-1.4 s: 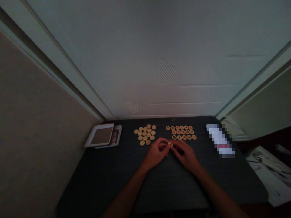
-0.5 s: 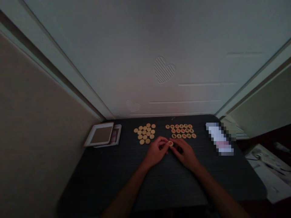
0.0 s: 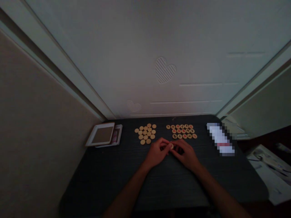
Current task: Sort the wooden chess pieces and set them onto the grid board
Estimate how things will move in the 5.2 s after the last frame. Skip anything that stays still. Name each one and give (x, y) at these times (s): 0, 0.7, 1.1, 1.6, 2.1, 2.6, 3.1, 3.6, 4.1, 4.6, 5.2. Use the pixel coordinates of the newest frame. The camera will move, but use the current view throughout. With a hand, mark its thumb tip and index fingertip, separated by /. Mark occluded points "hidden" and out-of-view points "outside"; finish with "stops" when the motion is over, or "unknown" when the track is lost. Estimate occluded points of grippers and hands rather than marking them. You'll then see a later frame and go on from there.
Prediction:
round wooden chess piece with red character: (171, 147) (171, 143) (169, 142) (169, 142) (168, 132) stops
round wooden chess piece with red character: (154, 131) (154, 131) (154, 131) (154, 131) (154, 131) (154, 131) (153, 130) (166, 143) (168, 138) (171, 145) (172, 145)
left hand: (172, 145)/(170, 145) (172, 144)/(171, 141) (168, 144)/(169, 143) (168, 148)/(170, 145) (166, 144)/(170, 133) (166, 142)/(169, 132) (157, 137)/(157, 132) (167, 145)/(168, 143) (168, 140)/(169, 138) (172, 144)/(170, 142) (172, 144)/(171, 143)
right hand: (172, 150)/(170, 144) (173, 147)/(170, 139) (173, 146)/(170, 142) (176, 144)/(173, 142) (176, 144)/(173, 142) (176, 144)/(173, 142) (176, 144)/(173, 142) (176, 144)/(173, 142) (175, 146)/(173, 142) (173, 149)/(171, 143) (173, 149)/(171, 144)

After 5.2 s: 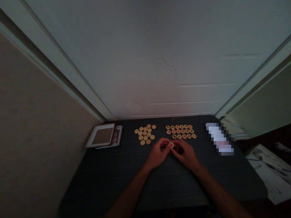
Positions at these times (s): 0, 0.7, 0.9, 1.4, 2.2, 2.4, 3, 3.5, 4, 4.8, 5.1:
round wooden chess piece with red character: (172, 145) (172, 146) (172, 146) (171, 146) (171, 146) (171, 145) (171, 146) (172, 147) (172, 142) (169, 138) (169, 137)

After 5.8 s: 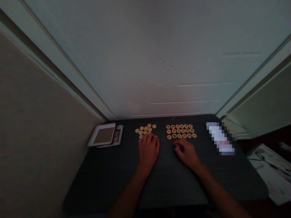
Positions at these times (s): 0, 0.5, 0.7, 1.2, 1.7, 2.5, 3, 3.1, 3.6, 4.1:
round wooden chess piece with red character: (156, 137) (164, 142) (160, 139) (160, 138) (161, 139) (167, 144) (168, 146) (167, 147) (170, 146) (178, 141)
left hand: (159, 141)/(159, 139) (164, 144)/(166, 138) (161, 141)/(163, 137) (161, 140)/(163, 136) (163, 140)/(163, 138) (167, 145)/(169, 144) (167, 145)/(170, 146) (166, 144)/(170, 144) (167, 146)/(169, 145) (168, 145)/(169, 148)
right hand: (177, 147)/(173, 145) (176, 148)/(170, 144) (174, 149)/(168, 140) (174, 148)/(168, 138) (174, 147)/(168, 138) (170, 149)/(170, 147) (169, 150)/(169, 147) (168, 150)/(169, 148) (169, 149)/(170, 151) (181, 140)/(177, 148)

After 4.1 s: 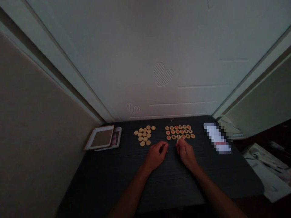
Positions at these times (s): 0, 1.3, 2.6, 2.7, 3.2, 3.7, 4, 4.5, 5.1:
round wooden chess piece with red character: (178, 141) hidden (170, 145) (170, 146) (180, 135) (197, 123) (197, 123) (195, 122) (195, 126)
left hand: (168, 145)/(169, 148) (169, 147)/(169, 154) (169, 146)/(170, 150) stops
right hand: (180, 140)/(176, 148) (170, 149)/(172, 154) (170, 150)/(168, 145) (170, 151)/(167, 144) (181, 138)/(179, 133) (203, 126)/(200, 124) (202, 126)/(200, 123) (196, 122)/(192, 121) (195, 128)/(193, 127)

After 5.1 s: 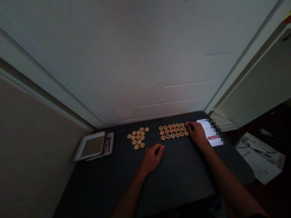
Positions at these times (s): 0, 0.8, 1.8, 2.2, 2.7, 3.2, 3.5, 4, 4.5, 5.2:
round wooden chess piece with dark character: (147, 129) (147, 129) hidden hidden (162, 159) (165, 159) (165, 159) (168, 157) (166, 159) (182, 149)
left hand: (164, 147)/(165, 152) (162, 146)/(162, 150) (154, 140)/(149, 129) (156, 158)/(160, 148) (155, 160)/(159, 152) (147, 161)/(147, 151) (149, 161)/(150, 153) (163, 165)/(164, 160) (167, 163)/(167, 158) (164, 163)/(166, 162)
right hand: (188, 126)/(187, 124) (189, 128)/(186, 124) (187, 148)/(185, 143) (179, 157)/(174, 152) (168, 164)/(162, 157) (166, 163)/(164, 155) (167, 163)/(165, 156) (169, 159)/(166, 155) (169, 157)/(165, 156) (183, 150)/(180, 147)

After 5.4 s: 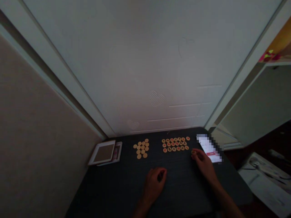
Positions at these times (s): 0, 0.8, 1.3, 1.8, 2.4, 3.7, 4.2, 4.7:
round wooden chess piece with dark character: (193, 153) (192, 149) (190, 144) stops
right hand: (193, 153)/(192, 151) (194, 157)/(192, 150) (193, 154)/(189, 145) (193, 153)/(188, 143) (193, 149)/(187, 139) (196, 154)/(190, 150) unknown

